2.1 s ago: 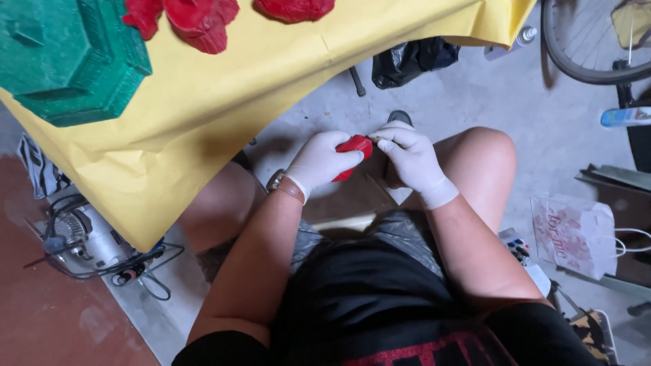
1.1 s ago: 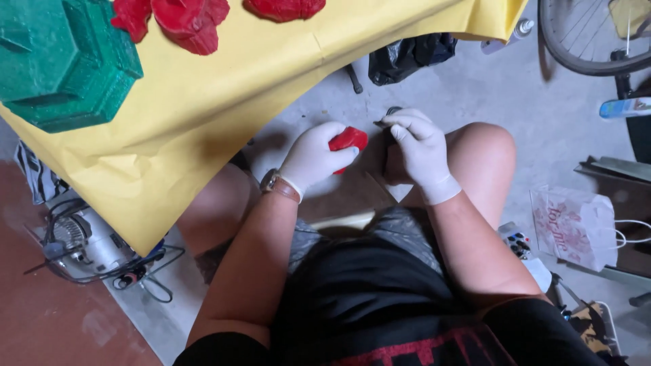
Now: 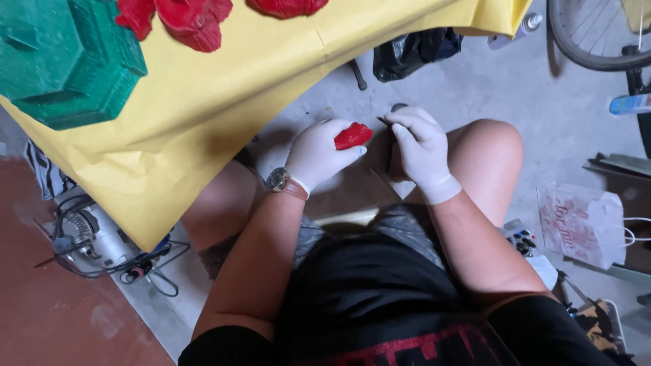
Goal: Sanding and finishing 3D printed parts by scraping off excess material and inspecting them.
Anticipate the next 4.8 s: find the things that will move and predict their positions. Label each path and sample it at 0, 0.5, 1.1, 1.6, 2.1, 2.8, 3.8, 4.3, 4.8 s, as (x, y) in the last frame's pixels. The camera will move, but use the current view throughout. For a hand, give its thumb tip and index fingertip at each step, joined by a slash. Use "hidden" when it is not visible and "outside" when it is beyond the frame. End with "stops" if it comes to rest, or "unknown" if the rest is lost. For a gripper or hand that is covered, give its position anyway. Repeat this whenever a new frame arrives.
red printed figure torso: (352, 136) (349, 139) (347, 133) (357, 140) (360, 146) (360, 147) (357, 137) stops
small folded sandpaper piece: (384, 120) (366, 134) (374, 142) (365, 130) (369, 140) (383, 128) (382, 121) (374, 122) (379, 123)
left hand: (363, 151)/(356, 134) (363, 148)/(353, 136) (349, 145)/(341, 131) (353, 144)/(356, 125) (354, 148)/(358, 132) (361, 152)/(362, 131) (362, 144)/(362, 123) (361, 139)/(356, 121) (362, 138)/(359, 124)
right hand: (393, 127)/(386, 122) (376, 136)/(369, 132) (378, 137)/(374, 137) (376, 130)/(367, 128) (377, 141)/(366, 138) (394, 126)/(381, 125) (391, 121)/(384, 119) (382, 128)/(377, 127) (381, 122)/(378, 123)

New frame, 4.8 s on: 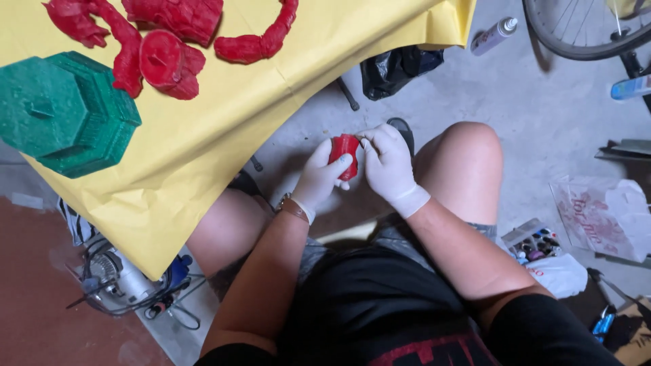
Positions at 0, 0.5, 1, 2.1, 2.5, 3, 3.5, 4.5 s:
red printed figure torso: (344, 155) (328, 135) (333, 136) (309, 148) (305, 148) (308, 154) (308, 153) (298, 140)
red printed figure legs: hidden outside outside outside (356, 172) (364, 172) (360, 171) (350, 170)
small folded sandpaper piece: (360, 138) (365, 129) outside outside outside stops
left hand: (349, 154)/(346, 141) (336, 139)/(329, 127) (346, 147)/(328, 130) (317, 154)/(307, 149) (301, 136)/(302, 129) (306, 144)/(306, 141) (307, 144)/(302, 138) (330, 147)/(322, 136)
right hand: (361, 137)/(358, 138) (367, 134)/(363, 133) outside outside (357, 201)/(347, 137) (352, 190)/(358, 147) (350, 182)/(354, 146) (336, 178)/(349, 149)

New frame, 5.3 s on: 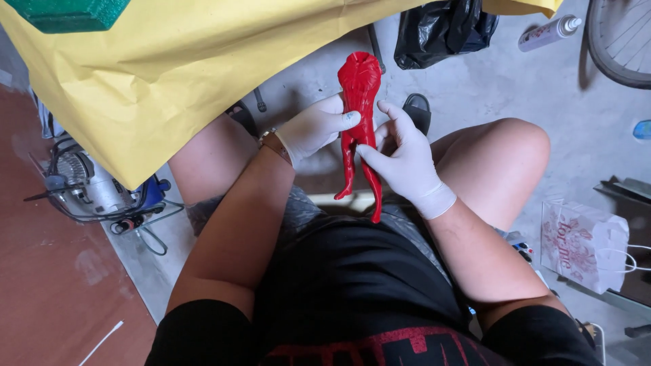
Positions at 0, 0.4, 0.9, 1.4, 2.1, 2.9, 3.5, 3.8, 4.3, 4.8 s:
red printed figure torso: (359, 85) (356, 80) (354, 78) (354, 73) (354, 76) (349, 73) (352, 100) outside outside outside
red printed figure legs: (360, 165) (362, 164) (367, 171) (365, 148) (367, 146) (358, 140) (382, 128) (398, 55) outside outside
left hand: (365, 115)/(373, 96) (364, 111)/(374, 93) (365, 112)/(378, 98) (364, 97)/(368, 80) (357, 103)/(364, 103) (363, 110)/(362, 97) (364, 129)/(373, 98) (286, 35)/(245, 105) outside outside
right hand: (361, 151)/(378, 105) (360, 149)/(383, 103) (358, 144)/(382, 103) (370, 125)/(373, 100) (370, 125)/(366, 99) (362, 122)/(363, 97) (382, 131)/(383, 99) (416, 71)/(432, 9) outside outside

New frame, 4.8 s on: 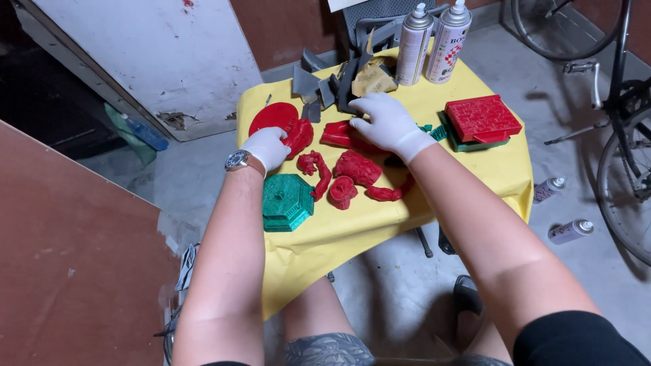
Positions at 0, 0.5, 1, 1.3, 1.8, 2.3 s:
left hand: (292, 149)/(289, 138) (351, 168)/(346, 149) (421, 263)/(418, 251) (441, 303)/(444, 264) (448, 292)/(454, 262) (402, 294)/(396, 270)
right hand: (353, 121)/(351, 108) (476, 178)/(438, 154) (450, 289)/(437, 252) (441, 249)/(424, 248) (443, 257)/(432, 253) (561, 290)/(508, 257)

